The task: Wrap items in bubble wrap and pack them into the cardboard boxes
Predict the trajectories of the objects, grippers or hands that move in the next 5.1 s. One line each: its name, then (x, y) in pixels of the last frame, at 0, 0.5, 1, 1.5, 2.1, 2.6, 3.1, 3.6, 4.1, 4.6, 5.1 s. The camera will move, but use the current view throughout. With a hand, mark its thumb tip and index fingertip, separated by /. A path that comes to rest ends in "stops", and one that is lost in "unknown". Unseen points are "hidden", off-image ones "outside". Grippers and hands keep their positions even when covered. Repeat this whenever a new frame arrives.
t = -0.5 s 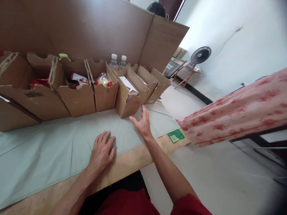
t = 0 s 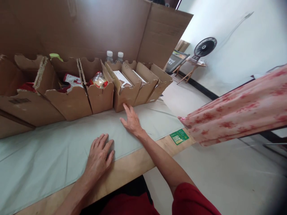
cardboard box with white carton: (123, 88) (118, 77) stops
cardboard box with red and yellow snack bag: (97, 86) (97, 86) (104, 97) (123, 124) (102, 112) (106, 110) (111, 108) (119, 106) stops
left hand: (110, 149)/(112, 141) (110, 149)/(113, 141) (94, 140)/(93, 132) (98, 138)/(81, 121) (90, 138)/(77, 126) (93, 138)/(86, 132) (98, 142)/(88, 130) (103, 145)/(95, 127) (95, 139)/(96, 129) (55, 159)/(60, 147) outside
right hand: (121, 118)/(122, 104) (116, 104)/(113, 90) (115, 113)/(110, 114) (163, 144)/(169, 128) (126, 122)/(127, 114) (127, 123)/(128, 118) (133, 122)/(133, 118) (137, 120)/(137, 116) (141, 123)/(140, 120) (88, 174)/(78, 174) (86, 153)/(82, 153)

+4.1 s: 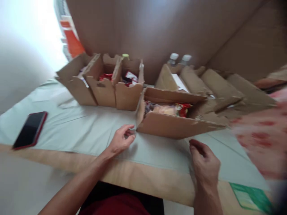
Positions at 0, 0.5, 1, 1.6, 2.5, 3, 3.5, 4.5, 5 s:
bubble wrap strip: hidden (50, 96) (54, 93) (119, 159) (122, 158) (129, 159) (129, 163) (132, 172) (136, 165)
left hand: (133, 135)/(135, 127) (105, 135)/(109, 128) (56, 100)/(52, 98) (122, 189)/(125, 172) (108, 157)/(110, 155) (107, 153)/(104, 145) (111, 142)/(110, 125) (107, 164)/(112, 158) (116, 155)/(120, 151)
right hand: (187, 144)/(185, 139) (120, 162)/(113, 157) (123, 143)/(119, 141) (146, 152)/(144, 145) (135, 154)/(144, 137) (149, 156)/(151, 143) (155, 164)/(150, 160) (160, 161)/(150, 153) (154, 166)/(149, 157)

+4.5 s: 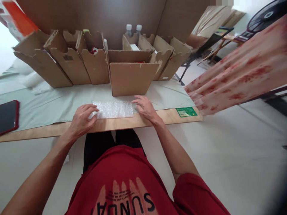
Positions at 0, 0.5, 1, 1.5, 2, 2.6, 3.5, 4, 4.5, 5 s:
bubble wrap strip: (114, 109) (118, 109) (110, 109) (110, 115) (103, 106) (104, 109) (103, 107) (102, 106) (101, 108) (102, 114)
left hand: (96, 116)/(100, 113) (103, 113)/(106, 111) (95, 113)/(91, 113) (90, 114)/(86, 108) (94, 98)/(94, 88) (98, 122)/(100, 114) (98, 118)/(98, 113) (98, 111)/(97, 106) (97, 109)/(95, 105) (102, 116)/(101, 112)
right hand: (135, 106)/(128, 104) (133, 112)/(129, 109) (126, 104)/(125, 102) (126, 112)/(124, 103) (112, 114)/(108, 114) (111, 111)/(111, 115) (107, 113)/(104, 114) (108, 112)/(104, 111) (106, 112)/(102, 108) (105, 116)/(104, 115)

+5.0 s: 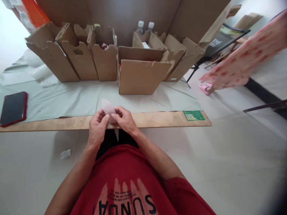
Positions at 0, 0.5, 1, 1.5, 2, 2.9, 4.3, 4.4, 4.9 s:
bubble wrap strip: (109, 111) (123, 117) (139, 112) (160, 56) (160, 72) hidden hidden hidden hidden
left hand: (109, 113)/(108, 109) (122, 120)/(120, 118) (129, 87)/(131, 73) (130, 82)/(137, 71) (131, 82)/(138, 69) (131, 88)/(123, 78) (129, 93)/(122, 79) (134, 98)/(128, 82) (132, 101)/(127, 83)
right hand: (112, 113)/(111, 112) (124, 121)/(119, 112) (146, 111)/(142, 109) (166, 54)/(166, 53) (160, 70)/(164, 71) (156, 84)/(157, 78) (157, 96)/(160, 90) (154, 95)/(155, 93) (147, 95)/(147, 97)

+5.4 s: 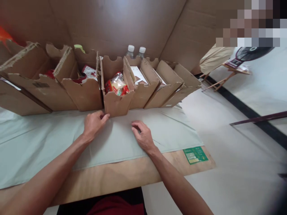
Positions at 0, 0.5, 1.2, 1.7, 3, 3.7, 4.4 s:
cardboard box with red and yellow snack bag: (117, 87) (111, 74) stops
cardboard box with dark red and white pouches: (82, 81) (82, 81) (82, 81) (73, 113) (112, 107) (107, 108) (107, 108)
left hand: (107, 114)/(105, 119) (109, 116)/(109, 111) (103, 176)/(110, 163) (68, 166)/(67, 155) (90, 133)/(89, 129) outside outside
right hand: (133, 127)/(130, 126) (133, 129)/(129, 129) (96, 99)/(90, 83) (100, 134)/(97, 138) (135, 128)/(132, 123) (134, 124)/(136, 123) (139, 126)/(138, 124)

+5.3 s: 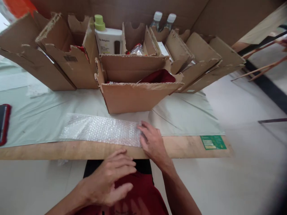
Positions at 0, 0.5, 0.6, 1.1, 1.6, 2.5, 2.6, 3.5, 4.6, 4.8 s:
bubble wrap strip: (102, 130) (106, 132) (107, 134) (115, 131) (118, 130) (123, 126) (120, 131) (119, 131) (92, 143) (90, 140)
left hand: (127, 177)/(137, 168) (74, 127)/(72, 118) (76, 128)/(72, 117) (94, 134)/(91, 122) (104, 121)/(106, 119) (85, 138)/(86, 138) (88, 143)/(91, 143) (105, 143)/(109, 129) (83, 93)/(82, 84) (79, 104)/(71, 89)
right hand: (140, 134)/(134, 127) (142, 130)/(139, 122) (147, 129)/(141, 124) (147, 125)/(145, 120) (161, 133)/(156, 125) (165, 134)/(159, 137) (162, 139)/(154, 140) (158, 135)/(155, 126) (105, 171)/(97, 157) (103, 170)/(95, 164)

